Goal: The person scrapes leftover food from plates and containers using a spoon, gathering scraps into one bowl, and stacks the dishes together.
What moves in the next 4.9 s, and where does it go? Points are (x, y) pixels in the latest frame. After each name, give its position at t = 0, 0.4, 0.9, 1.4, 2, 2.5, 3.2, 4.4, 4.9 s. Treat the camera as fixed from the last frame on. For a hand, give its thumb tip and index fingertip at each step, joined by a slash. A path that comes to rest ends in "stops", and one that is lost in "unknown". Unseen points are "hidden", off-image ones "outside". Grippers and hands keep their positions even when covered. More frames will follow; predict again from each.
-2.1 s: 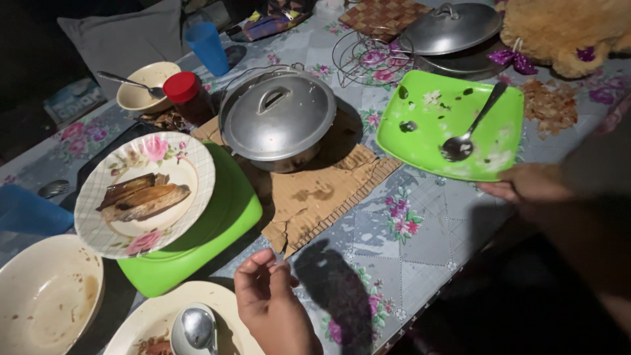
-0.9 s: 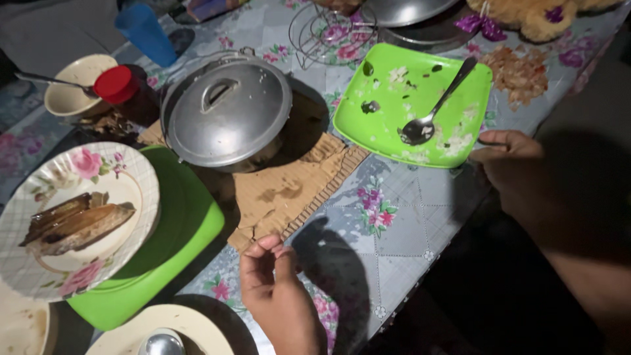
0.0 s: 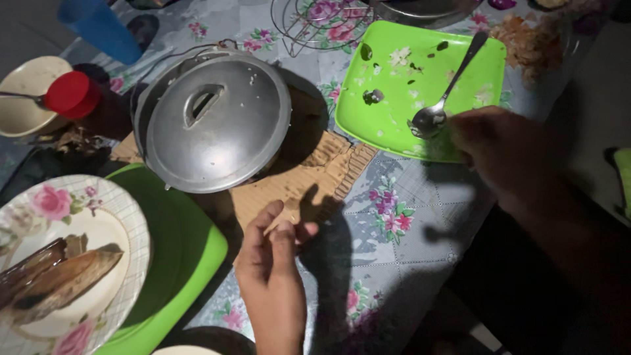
green square plate: (422, 91) (422, 91) (422, 91) (422, 91) (422, 91) (422, 91) (426, 95) (373, 269) outside
metal spoon: (448, 91) (448, 91) (448, 91) (448, 91) (448, 91) (455, 96) (455, 97) (376, 216) outside
left hand: (283, 226)/(281, 207) (272, 209)/(261, 190) (288, 208)/(281, 199) (212, 280)/(232, 250) (218, 290)/(245, 263) (347, 190)/(342, 181) (382, 144)/(375, 149) (317, 345)/(319, 320) outside
right hand: (453, 128)/(457, 144) (343, 166)/(333, 154) (332, 172)/(320, 163) (287, 220)/(280, 215) (332, 215)/(332, 212) (476, 91)/(460, 80) (480, 83)/(462, 77) (397, 212)/(382, 199) outside

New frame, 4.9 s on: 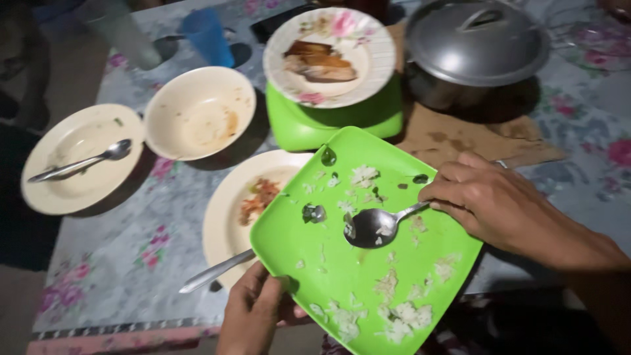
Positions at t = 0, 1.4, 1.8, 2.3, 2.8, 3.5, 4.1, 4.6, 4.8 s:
green square plate: (367, 242) (141, 192) (70, 171) (27, 163) (11, 163) (9, 183) outside outside outside
metal spoon: (406, 212) (186, 173) (117, 175) (73, 188) (89, 164) (42, 210) (66, 186) (69, 179) (63, 180)
left hand: (282, 270)/(295, 259) (71, 245)/(90, 227) (16, 224)/(34, 211) outside outside outside outside outside outside
right hand: (431, 217)/(422, 197) (220, 173)/(199, 157) (151, 178)/(136, 163) (101, 186)/(88, 174) (115, 166)/(98, 156) (67, 200)/(54, 196) (104, 179)/(73, 175) (112, 169)/(75, 166) (111, 165)/(73, 163)

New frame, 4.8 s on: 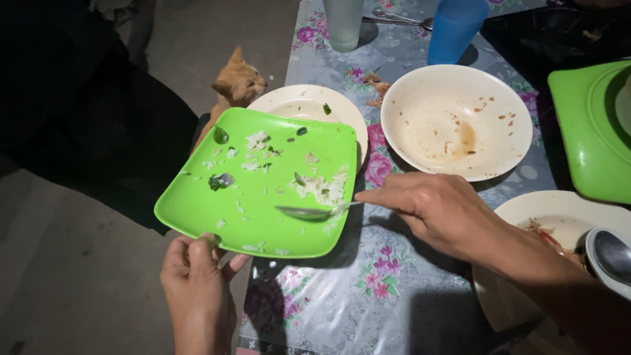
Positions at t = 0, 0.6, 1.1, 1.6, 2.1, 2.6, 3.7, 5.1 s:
green square plate: (260, 182) (290, 164) (293, 137) (352, 99) (320, 118) (271, 116) (280, 115) (400, 125)
metal spoon: (335, 209) (370, 211) (422, 199) (493, 208) (495, 216) (425, 213) (400, 205) (564, 234)
left hand: (204, 236)/(214, 238) (230, 217)/(237, 209) (249, 215)/(249, 198) (303, 171)/(300, 158) (276, 187)/(278, 170) (226, 189)/(227, 184) (231, 184)/(233, 174) (329, 184)/(332, 179)
right hand: (404, 208)/(361, 195) (443, 221)/(404, 203) (509, 234)/(468, 203) (575, 255)/(544, 214) (577, 256)/(539, 220) (504, 245)/(468, 213) (473, 242)/(442, 209) outside/(614, 252)

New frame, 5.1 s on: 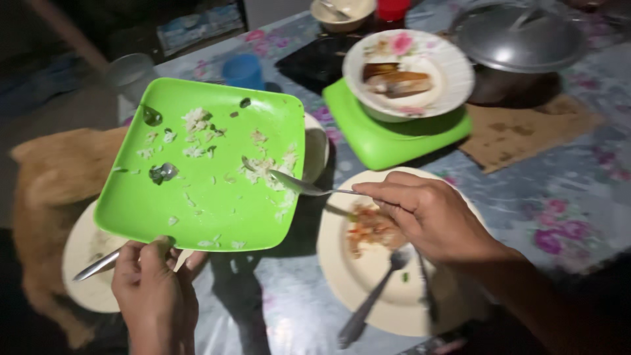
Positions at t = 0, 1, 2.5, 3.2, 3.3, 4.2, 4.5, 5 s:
green square plate: (205, 165) (158, 220) (42, 223) (72, 258) (81, 259) (87, 278) (76, 286) (84, 293)
metal spoon: (327, 191) (436, 196) (239, 231) (169, 246) (150, 255) (154, 281) (169, 233) (184, 209)
left hand: (163, 241)/(164, 235) (140, 293)/(143, 283) (3, 324)/(16, 313) (25, 354)/(33, 349) (34, 353)/(45, 348) outside outside outside
right hand: (377, 207)/(357, 188) (495, 200)/(462, 185) (296, 235)/(264, 219) (232, 237)/(198, 229) (214, 243)/(176, 238) (223, 246)/(178, 249) (224, 220)/(190, 223) (228, 208)/(200, 210)

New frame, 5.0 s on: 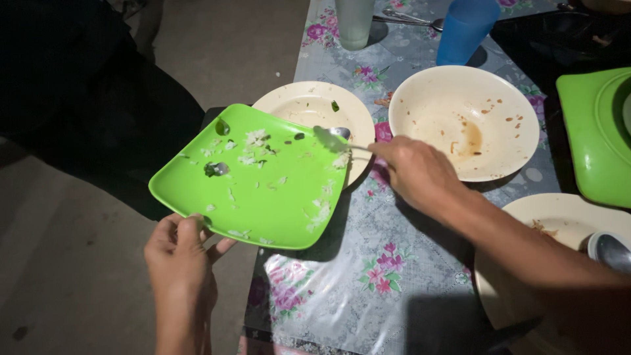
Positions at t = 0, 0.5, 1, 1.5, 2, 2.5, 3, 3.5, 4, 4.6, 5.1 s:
green square plate: (253, 177) (245, 178) (249, 177) (255, 178) (268, 182) (272, 189) (275, 197) (276, 194) (262, 184) (244, 168) (222, 155)
metal spoon: (351, 147) (337, 148) (350, 145) (278, 189) (318, 159) (319, 152) (296, 152) (312, 154) (335, 154) (314, 170) (320, 181)
left hand: (193, 219)/(207, 215) (187, 219)/(201, 216) (190, 216)/(202, 213) (194, 212)/(209, 216) (210, 211)/(222, 212) (209, 216)/(224, 215) (213, 219)/(226, 220) (216, 216)/(227, 216) (199, 213)/(212, 214) (186, 203)/(199, 204) (172, 190)/(180, 190)
right hand: (392, 167)/(364, 155) (384, 167)/(364, 155) (393, 165)/(373, 151) (346, 192)/(315, 177) (358, 183)/(346, 173) (353, 170)/(337, 164) (336, 169)/(316, 159) (338, 177)/(317, 166) (356, 177)/(350, 174) (373, 179)/(348, 165) (376, 190)/(354, 182)

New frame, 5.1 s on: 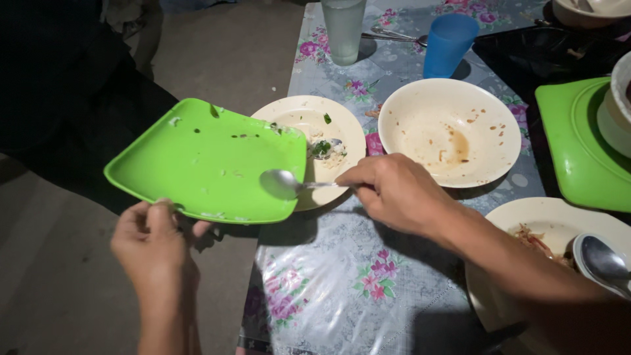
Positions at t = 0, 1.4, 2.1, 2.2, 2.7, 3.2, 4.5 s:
green square plate: (209, 164) (232, 181) (239, 178) (244, 180) (251, 184) (252, 185) (234, 182)
metal spoon: (306, 184) (323, 153) (272, 160) (313, 146) (315, 135) (312, 132) (336, 156)
left hand: (160, 200)/(167, 200) (168, 213)/(184, 214) (179, 205)/(193, 208) (178, 205)/(192, 208) (179, 204)/(193, 207) (183, 201)/(197, 207) (163, 214)/(180, 212)
right hand: (360, 191)/(339, 184) (365, 171)/(336, 156) (321, 181)/(291, 164) (344, 165)/(322, 153) (350, 159)/(335, 149) (350, 158)/(332, 146) (378, 178)/(352, 162)

